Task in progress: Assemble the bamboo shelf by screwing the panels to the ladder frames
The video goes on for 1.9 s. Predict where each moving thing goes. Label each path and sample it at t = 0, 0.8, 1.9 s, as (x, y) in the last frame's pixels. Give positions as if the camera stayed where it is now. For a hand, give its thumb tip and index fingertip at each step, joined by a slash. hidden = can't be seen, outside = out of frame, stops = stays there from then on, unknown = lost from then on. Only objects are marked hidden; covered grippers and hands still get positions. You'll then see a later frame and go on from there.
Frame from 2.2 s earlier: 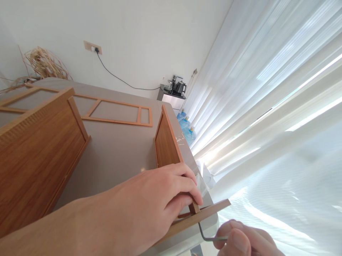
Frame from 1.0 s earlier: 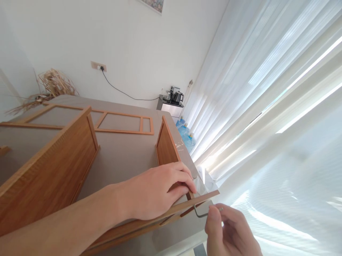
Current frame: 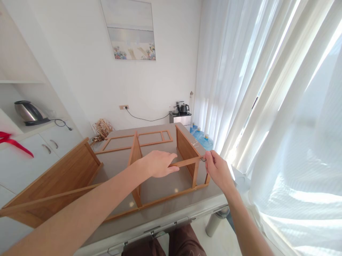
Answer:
partly assembled bamboo shelf: (135, 158) (133, 165) (132, 176)
metal hex key: (204, 159) (214, 169) hidden
left hand: (179, 168)/(176, 159) (178, 169)/(168, 172) (181, 141)/(169, 146)
right hand: (206, 152)/(206, 162) (219, 160)/(216, 171) (202, 181)/(203, 180)

